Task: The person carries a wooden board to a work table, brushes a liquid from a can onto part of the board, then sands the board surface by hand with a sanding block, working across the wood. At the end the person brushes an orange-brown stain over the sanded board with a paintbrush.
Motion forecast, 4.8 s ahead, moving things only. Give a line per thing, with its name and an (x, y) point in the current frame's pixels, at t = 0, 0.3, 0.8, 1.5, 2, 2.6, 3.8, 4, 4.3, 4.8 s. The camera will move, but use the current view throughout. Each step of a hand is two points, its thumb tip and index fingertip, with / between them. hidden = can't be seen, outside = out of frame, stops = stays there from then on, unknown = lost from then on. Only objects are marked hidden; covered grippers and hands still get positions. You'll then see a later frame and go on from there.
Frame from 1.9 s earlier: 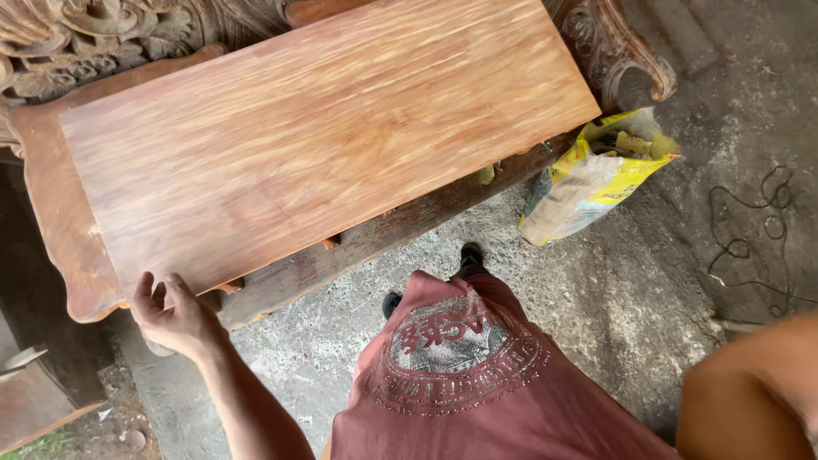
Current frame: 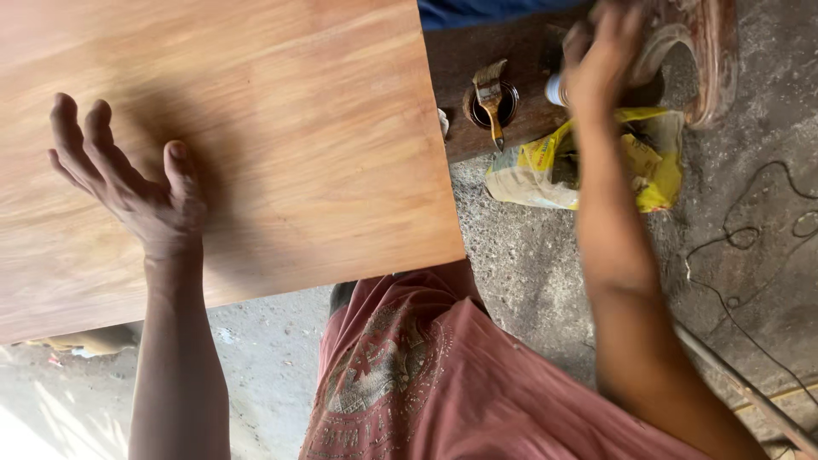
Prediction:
paintbrush with yellow handle: (489, 100) (485, 95) (498, 118) (511, 120) (516, 142) (332, 198) outside outside outside outside
left hand: (164, 144)/(105, 105) (159, 151)/(100, 114) (161, 148)/(99, 108) (163, 145)/(97, 108) (163, 127)/(94, 95) (54, 211)/outside outside outside outside outside

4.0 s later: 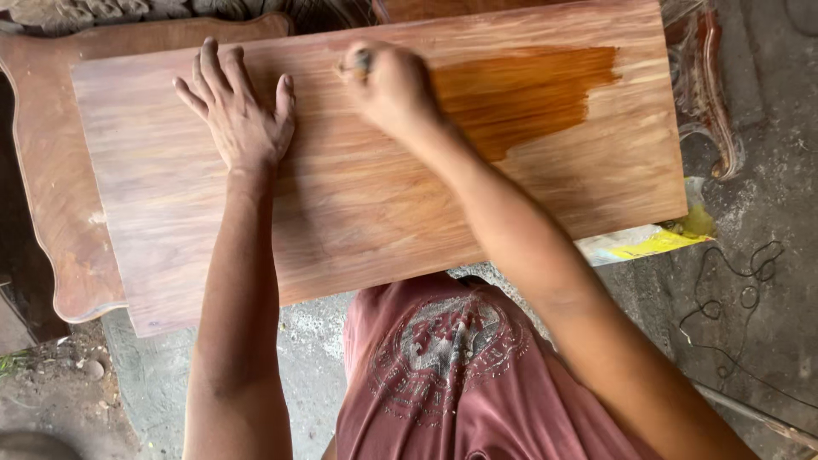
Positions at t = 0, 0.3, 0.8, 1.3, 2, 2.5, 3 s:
paintbrush with yellow handle: (359, 63) (457, 45) (604, 18) (651, 17) (622, 5) (663, 2) (647, 66)
left hand: (287, 75)/(236, 48) (293, 75)/(239, 47) (293, 79)/(241, 54) (294, 81)/(241, 56) (349, 87)/(302, 51) stops
right hand: (375, 58)/(381, 68) (529, 5)/(531, 15) outside (594, 26)/(597, 34) outside outside (613, 67)/(612, 75)

